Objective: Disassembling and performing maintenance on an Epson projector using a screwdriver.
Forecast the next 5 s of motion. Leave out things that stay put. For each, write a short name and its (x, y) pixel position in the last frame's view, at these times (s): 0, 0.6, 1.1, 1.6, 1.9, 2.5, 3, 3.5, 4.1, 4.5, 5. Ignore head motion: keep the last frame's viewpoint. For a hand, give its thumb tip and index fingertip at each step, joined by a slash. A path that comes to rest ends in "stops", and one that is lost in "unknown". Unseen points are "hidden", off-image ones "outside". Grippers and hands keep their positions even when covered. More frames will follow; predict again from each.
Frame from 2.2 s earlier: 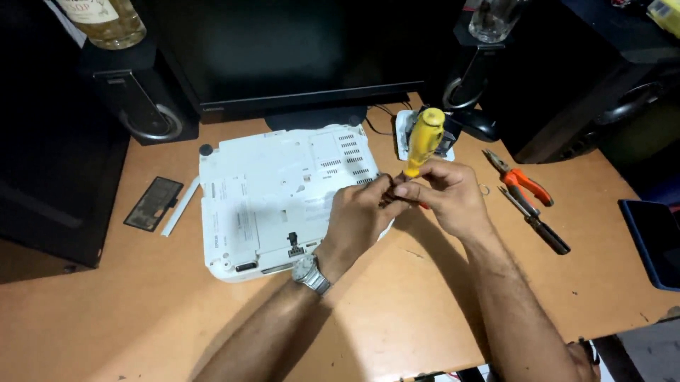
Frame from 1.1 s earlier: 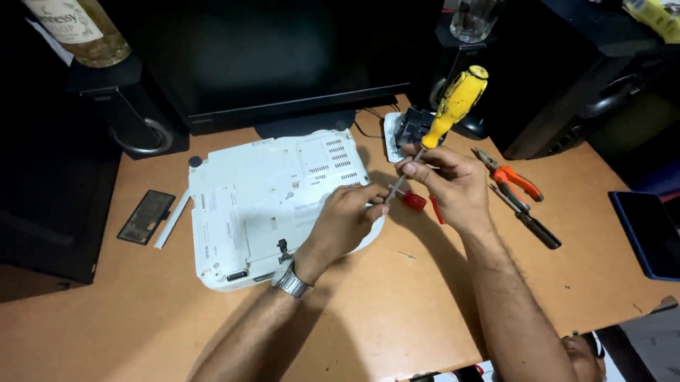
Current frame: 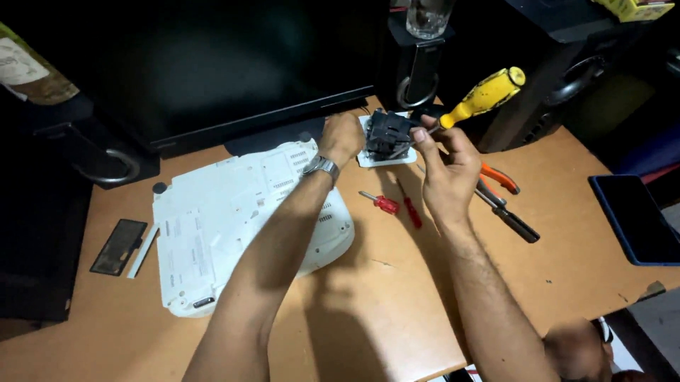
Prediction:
yellow-handled screwdriver: (463, 110) (316, 172) (246, 213) (245, 221) (241, 221) (231, 223) (288, 206) (266, 203) (276, 210) (272, 204) (298, 175)
left hand: (360, 133)/(360, 134) (284, 252)/(291, 249) (277, 265)/(276, 260) (277, 261)/(282, 255) (280, 261)/(277, 264) (271, 264)/(270, 256) (272, 255)/(269, 255) (268, 256)/(268, 261) (277, 257)/(267, 260) (276, 260)/(270, 264) (271, 265)/(281, 252)
right hand: (422, 130)/(427, 120) (289, 222)/(295, 168) (236, 232)/(233, 160) (235, 239)/(235, 176) (230, 217)/(233, 170) (233, 213)/(212, 161) (267, 245)/(268, 202) (257, 251)/(258, 236) (259, 254)/(258, 238) (258, 253)/(250, 236) (273, 224)/(268, 201)

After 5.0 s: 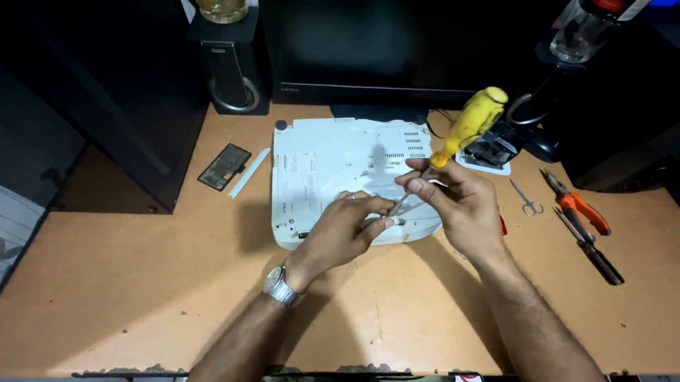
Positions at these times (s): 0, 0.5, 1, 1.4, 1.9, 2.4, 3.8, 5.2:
yellow-handled screwdriver: (452, 145) (579, 133) (604, 144) (599, 139) (581, 139) (539, 145) (472, 119) (475, 121)
left hand: (386, 221)/(398, 213) (403, 190)/(408, 176) (466, 144)/(468, 138) (465, 148)/(464, 141) (464, 137)/(465, 138) (406, 176)/(409, 173) (484, 129)/(493, 101) (500, 130)/(511, 91)
right hand: (410, 183)/(410, 162) (520, 144)/(522, 128) (558, 147)/(560, 136) (555, 147)/(555, 136) (532, 150)/(541, 133) (491, 155)/(520, 130) (446, 152)/(447, 152) (453, 153)/(443, 153)

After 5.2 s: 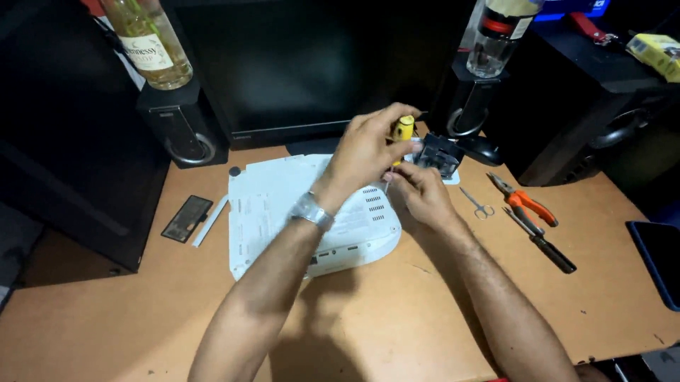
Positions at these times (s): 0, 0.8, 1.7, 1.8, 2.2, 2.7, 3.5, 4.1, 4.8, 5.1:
yellow-handled screwdriver: (401, 143) (398, 142) (430, 128) (437, 125) (497, 111) (509, 113) (375, 137) (330, 148) (310, 158) (311, 164)
left hand: (418, 149)/(419, 115) (375, 199)/(378, 163) (378, 186)/(389, 177) (384, 189)/(391, 179) (409, 172)/(409, 172) (412, 158)/(411, 156) (306, 191)/(310, 180) (307, 196)/(319, 194) (306, 196)/(311, 197) (309, 197)/(309, 202)
right hand: (392, 173)/(384, 174) (391, 170)/(389, 164) (410, 159)/(407, 143) (414, 158)/(412, 141) (464, 136)/(467, 120) (477, 136)/(481, 119) (352, 172)/(371, 136) (314, 157)/(318, 122) (303, 168)/(302, 116) (302, 173)/(305, 127)

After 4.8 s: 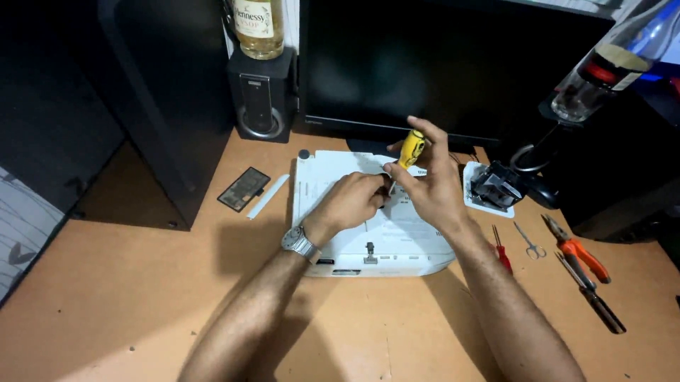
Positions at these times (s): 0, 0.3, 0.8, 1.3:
right hand: (393, 167)/(413, 116) (391, 172)/(410, 127) (390, 159)/(399, 138) (397, 161)/(389, 133)

